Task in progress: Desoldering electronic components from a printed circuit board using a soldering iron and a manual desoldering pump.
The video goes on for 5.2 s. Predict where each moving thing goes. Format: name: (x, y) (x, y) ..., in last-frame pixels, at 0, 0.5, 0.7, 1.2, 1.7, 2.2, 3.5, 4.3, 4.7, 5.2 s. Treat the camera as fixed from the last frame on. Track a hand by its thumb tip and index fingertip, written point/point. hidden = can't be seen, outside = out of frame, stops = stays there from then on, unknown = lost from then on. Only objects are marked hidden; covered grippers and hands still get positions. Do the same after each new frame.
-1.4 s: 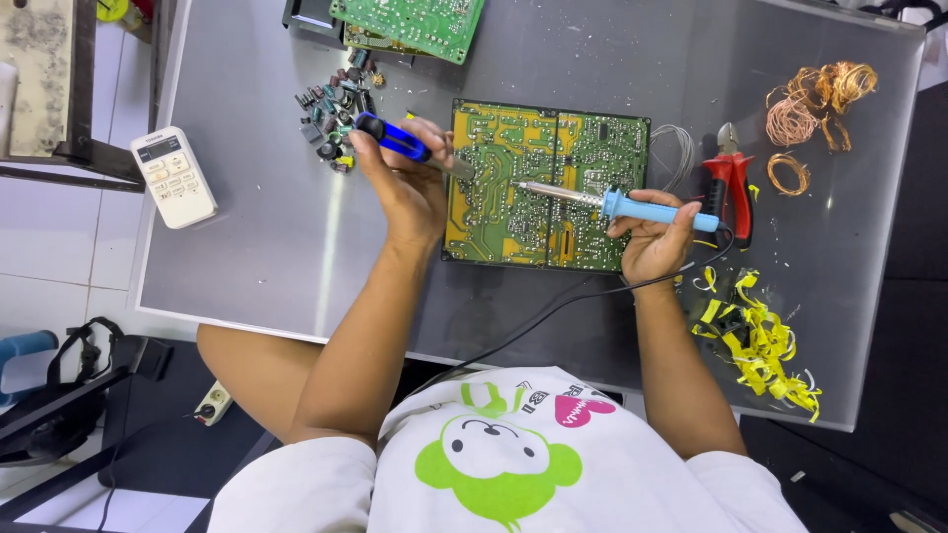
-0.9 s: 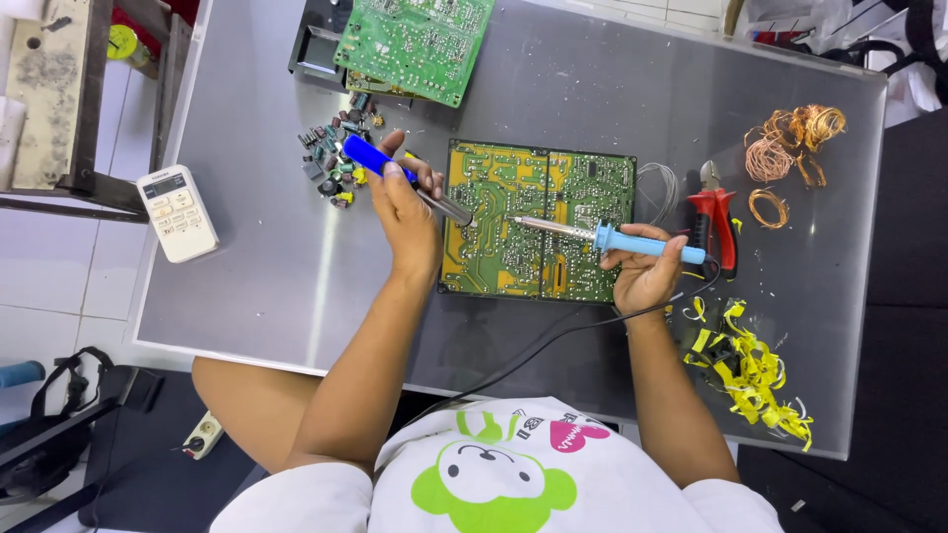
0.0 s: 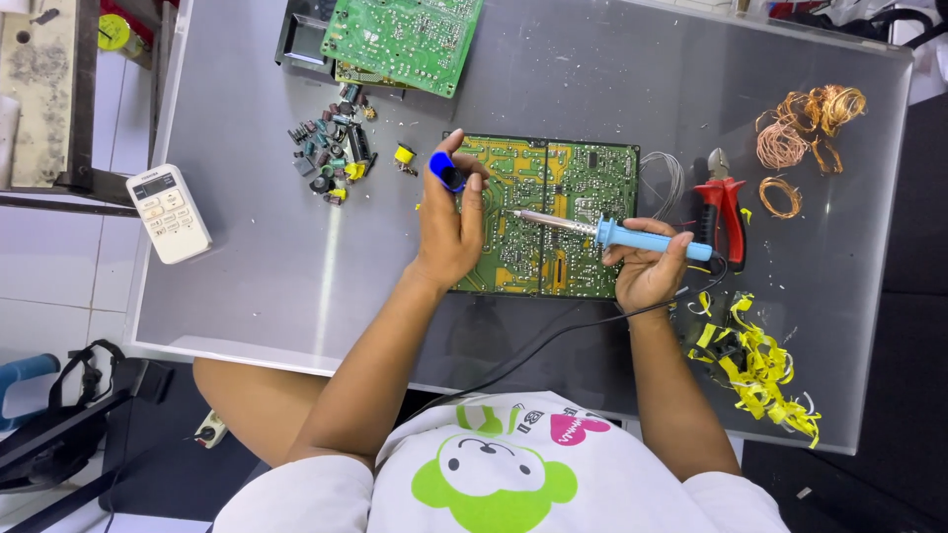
blue and silver desoldering pump: (450, 175) (404, 179) (415, 176) (444, 145) (461, 140) (474, 137) (422, 161) (461, 146) (481, 149) (485, 147)
left hand: (472, 178)/(457, 137) (357, 179)/(437, 170) (372, 155)/(429, 140) (431, 130)/(449, 104) (448, 127)/(471, 105) (465, 125)/(488, 104) (415, 143)/(423, 116) (449, 133)/(465, 108) (479, 146)/(496, 118) (502, 153)/(504, 120)

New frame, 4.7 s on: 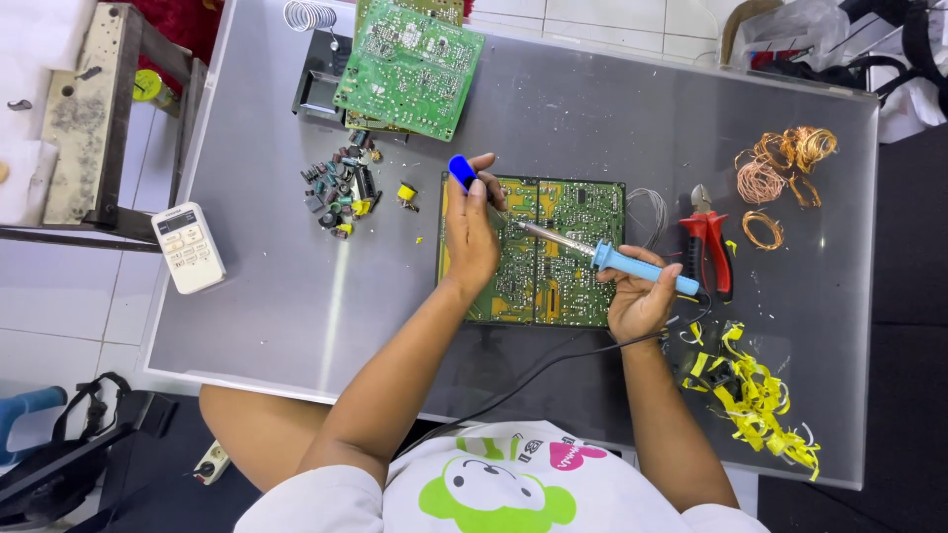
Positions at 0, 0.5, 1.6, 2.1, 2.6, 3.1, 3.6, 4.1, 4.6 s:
light blue soldering iron: (606, 256) (606, 255) (596, 258) (595, 261) (603, 258) (602, 256) (603, 255) (562, 245) (482, 250)
blue and silver desoldering pump: (476, 187) (479, 184) (435, 197) (449, 195) (483, 197) (457, 196) (419, 213) (398, 212) (426, 227)
left hand: (473, 183)/(489, 159) (494, 190)/(496, 161) (425, 184)/(438, 162) (437, 183)/(450, 161) (504, 199)/(497, 167) (462, 203)/(488, 187) (414, 196)/(417, 162) (410, 210)/(403, 180) (439, 233)/(443, 211)
right hand: (679, 269)/(631, 251) (679, 267)/(631, 250) (671, 265)/(622, 252) (671, 269)/(625, 257) (675, 269)/(631, 255) (675, 267)/(631, 252) (677, 265)/(627, 249) (568, 277)/(571, 247) (499, 285)/(474, 262)

